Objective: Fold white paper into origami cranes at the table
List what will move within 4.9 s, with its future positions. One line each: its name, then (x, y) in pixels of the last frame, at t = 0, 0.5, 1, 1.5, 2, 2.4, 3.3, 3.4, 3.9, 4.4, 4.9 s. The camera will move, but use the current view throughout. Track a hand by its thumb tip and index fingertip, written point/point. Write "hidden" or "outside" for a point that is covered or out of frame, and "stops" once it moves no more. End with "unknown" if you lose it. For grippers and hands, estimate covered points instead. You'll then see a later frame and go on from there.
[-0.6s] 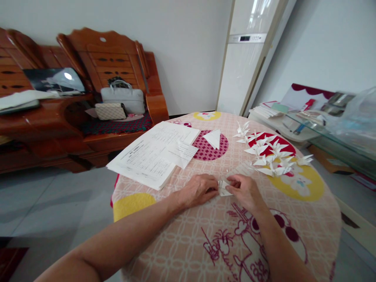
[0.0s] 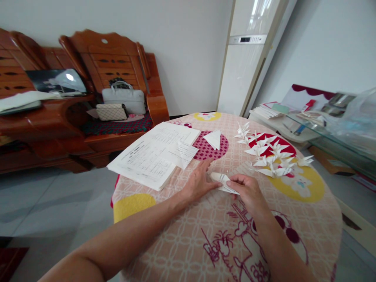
partly folded white paper crane: (224, 183) (220, 175) (219, 180) (219, 190) (218, 193) (219, 186) (215, 188) (215, 189) (217, 189) stops
left hand: (221, 183)/(215, 159) (221, 176)/(218, 180) (220, 180)/(214, 184) (223, 187)/(210, 191) (223, 189)/(212, 192) (216, 184)/(210, 189) (210, 185)/(211, 183) (211, 185)/(215, 186) (215, 194)/(216, 193) (215, 192)/(216, 194) (212, 190)/(215, 192)
right hand: (227, 182)/(227, 184) (223, 180)/(222, 182) (216, 186)/(215, 190) (220, 183)/(220, 183) (224, 179)/(225, 186) (228, 182)/(230, 191) (224, 189)/(217, 193) (224, 189)/(217, 193) (223, 193)/(216, 193) stops

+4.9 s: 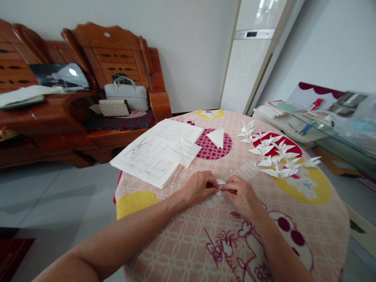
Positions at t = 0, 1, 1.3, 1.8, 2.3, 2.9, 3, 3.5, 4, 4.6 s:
left hand: (215, 189)/(218, 191) (214, 186)/(213, 189) (214, 187)/(215, 189) (218, 187)/(218, 191) (214, 186)/(212, 189) (213, 187)/(213, 185) (213, 187)/(213, 183) (213, 187)/(213, 181) (213, 187)/(214, 182) (218, 179)/(217, 181)

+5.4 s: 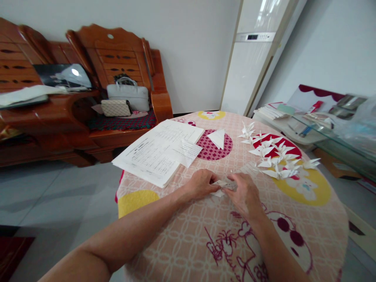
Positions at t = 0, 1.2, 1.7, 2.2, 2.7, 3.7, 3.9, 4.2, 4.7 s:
left hand: (218, 186)/(213, 189) (216, 197)/(213, 197) (216, 195)/(214, 198) (216, 191)/(218, 194) (216, 191)/(216, 193) (216, 190)/(213, 192) (216, 191)/(213, 191) (216, 192)/(219, 195) (216, 193)/(219, 196)
right hand: (226, 188)/(226, 179) (226, 197)/(221, 195) (224, 195)/(221, 200) (227, 191)/(224, 197) (227, 191)/(223, 197) (226, 190)/(226, 196) (226, 190)/(226, 196) (227, 190)/(226, 195) (230, 192)/(225, 193)

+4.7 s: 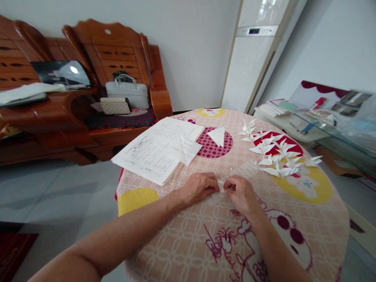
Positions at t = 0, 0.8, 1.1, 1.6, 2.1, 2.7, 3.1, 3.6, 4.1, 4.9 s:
partly folded white paper crane: (221, 186) (219, 188) (219, 187) (218, 184) (222, 176) (222, 189) stops
left hand: (216, 191)/(218, 194) (208, 189)/(217, 185) (218, 183)/(220, 179) (217, 182)/(214, 185) (223, 180)/(219, 181) (217, 186)/(218, 182) (212, 185)/(217, 183) (217, 192)/(221, 195) (219, 196)/(220, 196) (217, 192)/(218, 194)
right hand: (230, 190)/(225, 190) (224, 189)/(223, 189) (225, 189)/(224, 188) (224, 185)/(229, 194) (226, 178)/(223, 182) (225, 186)/(226, 193) (225, 185)/(223, 189) (228, 189)/(221, 191) (224, 198)/(223, 197) (226, 193)/(223, 199)

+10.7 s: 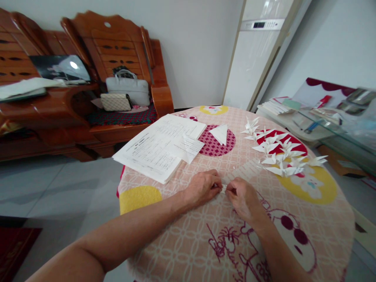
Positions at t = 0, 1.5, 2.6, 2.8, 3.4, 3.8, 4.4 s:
partly folded white paper crane: (224, 188) (224, 187) (221, 188) (222, 187) (230, 177) (235, 174) (231, 178)
left hand: (219, 189)/(221, 191) (220, 188)/(220, 189) (209, 187)/(221, 185) (219, 180)/(225, 180) (227, 176)/(224, 180) (236, 172)/(232, 175) (230, 177)/(227, 177)
right hand: (230, 190)/(228, 194) (229, 190)/(227, 192) (229, 190)/(229, 192) (229, 190)/(230, 192) (232, 180)/(235, 169) (240, 173)/(236, 176) (233, 175)/(231, 184)

